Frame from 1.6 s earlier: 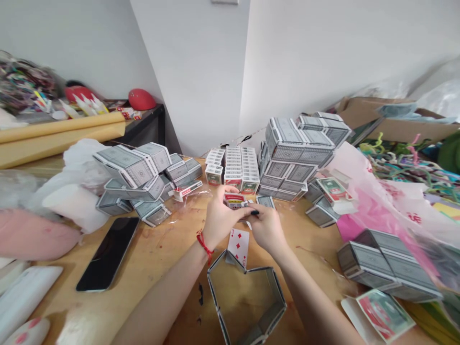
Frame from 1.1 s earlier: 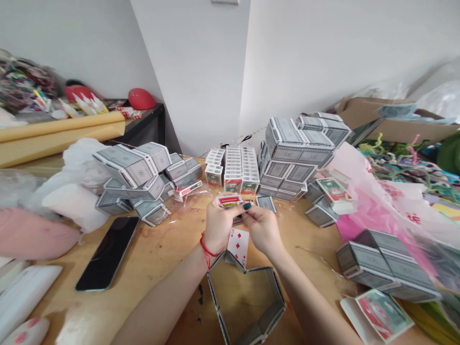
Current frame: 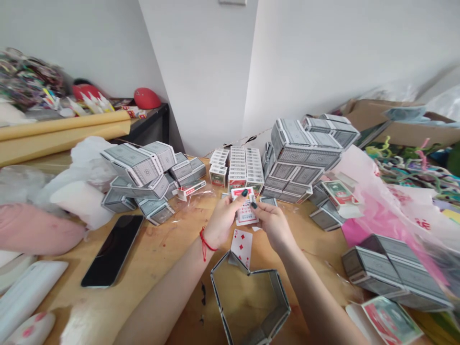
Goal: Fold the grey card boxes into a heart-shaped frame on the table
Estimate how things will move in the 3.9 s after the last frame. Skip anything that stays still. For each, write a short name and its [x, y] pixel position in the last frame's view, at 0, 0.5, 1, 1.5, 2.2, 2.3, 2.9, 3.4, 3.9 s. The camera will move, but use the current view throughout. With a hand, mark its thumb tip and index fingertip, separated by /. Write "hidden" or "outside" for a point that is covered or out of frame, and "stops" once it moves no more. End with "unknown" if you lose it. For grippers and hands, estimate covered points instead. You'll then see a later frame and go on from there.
left hand: [249, 196]/[252, 198] [243, 203]/[245, 187] [243, 202]/[245, 182] [243, 202]/[245, 183] [244, 198]/[246, 185] [244, 197]/[248, 191] [243, 199]/[246, 201] [241, 203]/[245, 204] [242, 204]/[246, 199]
right hand: [250, 206]/[244, 210] [258, 203]/[256, 188] [259, 205]/[260, 182] [259, 205]/[258, 184] [262, 198]/[260, 196] [261, 198]/[261, 197] [262, 199]/[261, 203] [262, 204]/[258, 206] [261, 204]/[258, 203]

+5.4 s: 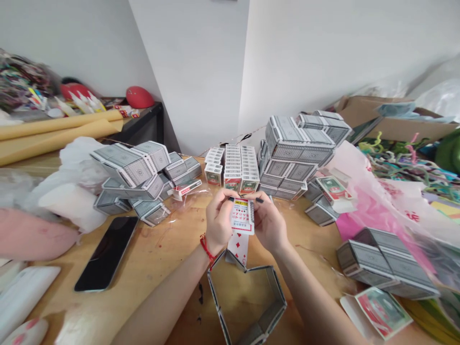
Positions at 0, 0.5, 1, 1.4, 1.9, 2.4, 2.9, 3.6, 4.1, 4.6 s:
printed card with red and yellow banner: [241, 217] [242, 221] [242, 209] [241, 210] [240, 211] [244, 211] [243, 212] [246, 210] [253, 210] [252, 211]
left hand: [233, 202]/[239, 203] [234, 207]/[245, 208] [249, 201]/[248, 200] [245, 199]/[247, 199] [239, 195]/[247, 196] [242, 202]/[246, 202] [241, 200]/[248, 200] [244, 206]/[248, 203] [243, 208]/[255, 200] [244, 204]/[252, 199]
right hand: [255, 201]/[249, 202] [252, 204]/[252, 212] [252, 202]/[251, 209] [251, 204]/[249, 209] [249, 205]/[248, 210] [247, 204]/[248, 209] [248, 204]/[246, 206] [256, 207]/[250, 206] [264, 201]/[256, 201] [260, 198]/[257, 199]

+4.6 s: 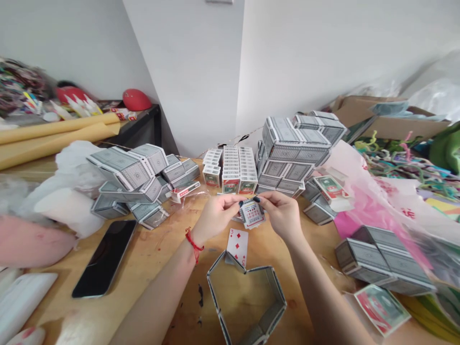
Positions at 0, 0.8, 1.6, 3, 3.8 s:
printed card with red and yellow banner: [251, 212] [252, 215] [247, 215] [242, 215] [244, 210]
right hand: [258, 198]/[255, 200] [254, 198]/[254, 204] [254, 207]/[248, 212] [252, 212]/[246, 215] [254, 204]/[246, 203]

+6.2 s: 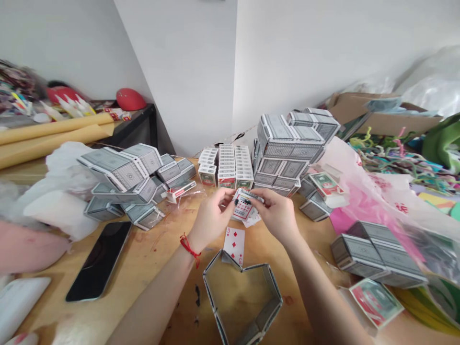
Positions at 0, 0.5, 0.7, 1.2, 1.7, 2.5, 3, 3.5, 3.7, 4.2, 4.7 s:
printed card with red and yellow banner: [244, 204] [239, 201] [238, 202] [235, 208] [237, 205] [238, 202] [244, 198] [236, 210] stops
left hand: [236, 204]/[240, 195] [228, 197]/[239, 188] [225, 197]/[240, 192] [233, 207]/[244, 197] [241, 210]/[248, 196] [232, 202]/[228, 202] [239, 203]/[237, 196] [234, 205]/[235, 205] [233, 202]/[234, 201] [230, 206]/[233, 202] [229, 205]/[231, 203]
right hand: [252, 199]/[249, 195] [252, 200]/[243, 200] [249, 198]/[240, 198] [247, 201]/[241, 202] [250, 199]/[245, 199] [246, 200]/[251, 201] [252, 196]/[254, 200] [241, 203]/[237, 202] stops

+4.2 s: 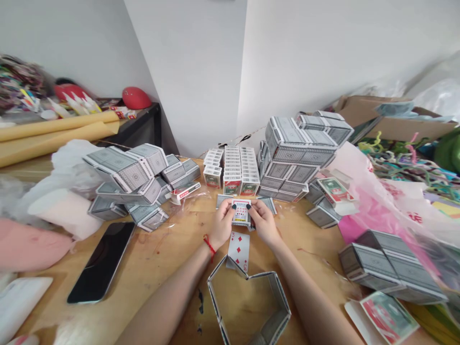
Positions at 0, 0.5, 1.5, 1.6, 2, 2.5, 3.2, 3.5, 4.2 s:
left hand: [236, 210]/[238, 206] [235, 209]/[236, 207] [232, 206]/[233, 212] [232, 206]/[235, 210] [233, 211]/[236, 208] [231, 212]/[236, 210] [231, 213]/[235, 216] [230, 214]/[235, 216] [239, 207]/[237, 212]
right hand: [248, 206]/[246, 207] [248, 208]/[246, 205] [247, 208]/[247, 208] [248, 208]/[247, 207] [248, 210]/[246, 208] [249, 212]/[249, 211] [250, 211]/[249, 213] stops

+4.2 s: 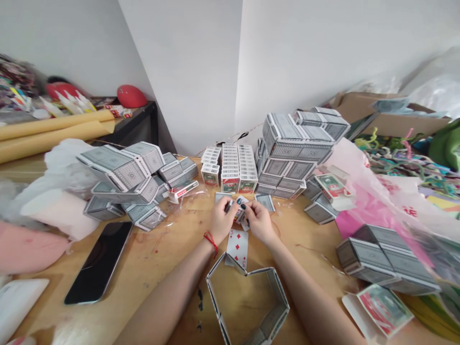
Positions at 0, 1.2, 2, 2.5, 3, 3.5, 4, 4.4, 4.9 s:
left hand: [237, 204]/[235, 209] [237, 205]/[232, 215] [235, 204]/[233, 214] [236, 204]/[235, 211] [238, 205]/[236, 213] [237, 206]/[235, 216] [238, 206]/[236, 215] [238, 203]/[235, 215] [241, 211]/[236, 221]
right hand: [244, 205]/[245, 212] [240, 208]/[245, 221] [240, 210]/[243, 223] [241, 209]/[242, 220] [243, 206]/[242, 216] [243, 207]/[243, 216] [244, 208]/[247, 219] [244, 209]/[248, 219] [247, 208]/[253, 219]

